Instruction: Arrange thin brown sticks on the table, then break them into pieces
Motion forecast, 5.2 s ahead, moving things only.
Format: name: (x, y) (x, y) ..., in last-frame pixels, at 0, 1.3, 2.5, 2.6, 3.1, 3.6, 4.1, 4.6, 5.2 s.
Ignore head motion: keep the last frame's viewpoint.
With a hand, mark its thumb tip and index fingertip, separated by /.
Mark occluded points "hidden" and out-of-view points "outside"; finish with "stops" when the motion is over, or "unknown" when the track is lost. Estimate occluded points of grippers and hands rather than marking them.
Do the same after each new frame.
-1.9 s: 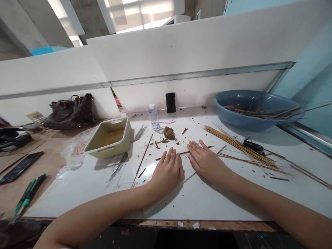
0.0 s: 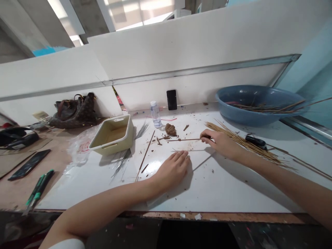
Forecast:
thin brown stick: (191, 140) (192, 146) (191, 148) stops
left hand: (186, 167)/(191, 159) (175, 150)/(176, 147) (174, 150)/(175, 149) (173, 149)/(174, 147) (174, 150)/(174, 150) (174, 150)/(174, 150) (176, 152)/(177, 152) (174, 152)/(178, 148) (174, 152)/(176, 149)
right hand: (202, 138)/(202, 141) (206, 146)/(202, 149) (205, 147)/(202, 149) (205, 148)/(202, 148) (205, 148)/(202, 150) stops

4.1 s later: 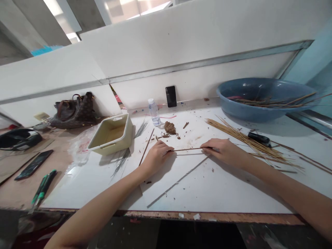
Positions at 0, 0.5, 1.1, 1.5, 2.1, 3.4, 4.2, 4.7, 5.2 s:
thin brown stick: (189, 149) (188, 148) (188, 148) (190, 145) (194, 140) (175, 154) (171, 158) (161, 152) (162, 155)
short brown stick piece: hidden hidden hidden hidden hidden hidden (205, 158) (212, 141) (200, 135)
left hand: (174, 152)/(176, 151) (172, 151)/(177, 147) (172, 151)/(174, 148) (168, 149)/(172, 150) (167, 147)/(171, 148) (175, 155)/(181, 148) (173, 159)/(181, 158) (166, 152)/(172, 150) (167, 155)/(171, 153)
right hand: (204, 149)/(200, 151) (204, 149)/(200, 151) (205, 148)/(201, 151) (205, 148)/(198, 142) (219, 134)/(212, 127) (199, 156)/(194, 155) (197, 158)/(192, 157) (208, 142)/(203, 140) (195, 137)/(191, 134)

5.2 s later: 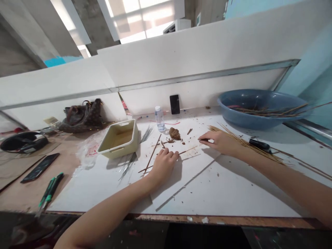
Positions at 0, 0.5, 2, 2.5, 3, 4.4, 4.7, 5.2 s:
thin brown stick: (168, 159) (165, 161) (170, 161) (180, 156) (191, 151) (192, 160) (192, 162) (190, 162)
short brown stick piece: (205, 140) (188, 153) (200, 138) stops
thin brown stick: (151, 156) (151, 156) (151, 156) (158, 158) (158, 158) (151, 162) stops
left hand: (174, 158)/(177, 157) (176, 160)/(177, 159) (183, 163)/(182, 158) (179, 190)/(178, 187) (177, 189)/(179, 184) (188, 174)/(187, 160) (190, 177)/(185, 163) (185, 176)/(178, 163)
right hand: (200, 141)/(196, 139) (184, 158)/(182, 157) (191, 156)/(191, 159) unknown

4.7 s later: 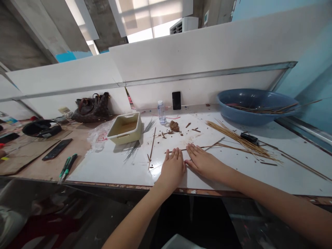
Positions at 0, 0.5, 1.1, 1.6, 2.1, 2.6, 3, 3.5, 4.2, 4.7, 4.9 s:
left hand: (184, 160)/(181, 150) (180, 160)/(175, 150) (179, 158)/(173, 149) (179, 157)/(172, 147) (176, 158)/(173, 148) (175, 156)/(172, 147) (175, 150)/(171, 143) (184, 165)/(179, 154) (181, 158)/(176, 147) (179, 158)/(175, 149) (179, 159)/(176, 151)
right hand: (185, 162)/(186, 147) (185, 161)/(185, 146) (185, 162)/(186, 147) (184, 163)/(185, 145) (182, 161)/(186, 145) (182, 161)/(186, 145) (180, 155)/(185, 142) (184, 167)/(184, 148) (182, 158)/(182, 146) (181, 160)/(183, 147) (183, 164)/(183, 148)

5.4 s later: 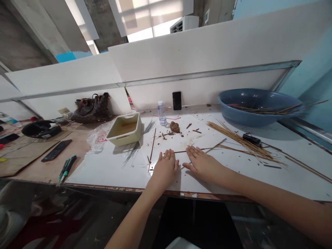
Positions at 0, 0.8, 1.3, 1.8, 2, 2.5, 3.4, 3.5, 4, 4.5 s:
left hand: (177, 161)/(174, 152) (175, 161)/(172, 152) (175, 164)/(171, 155) (173, 163)/(169, 153) (173, 160)/(169, 151) (173, 162)/(167, 152) (182, 162)/(177, 150) (183, 165)/(177, 153) (182, 164)/(174, 153) (181, 163)/(174, 153)

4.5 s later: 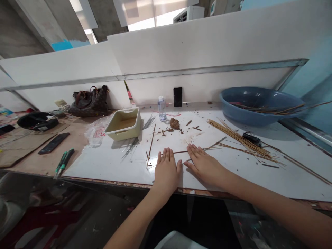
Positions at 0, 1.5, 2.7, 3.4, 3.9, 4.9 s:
left hand: (179, 160)/(172, 150) (172, 155)/(166, 146) (180, 157)/(174, 147) (179, 162)/(173, 152) (177, 161)/(173, 152) (176, 162)/(170, 153)
right hand: (184, 164)/(186, 148) (184, 157)/(187, 143) (183, 166)/(184, 147) (184, 170)/(186, 151) stops

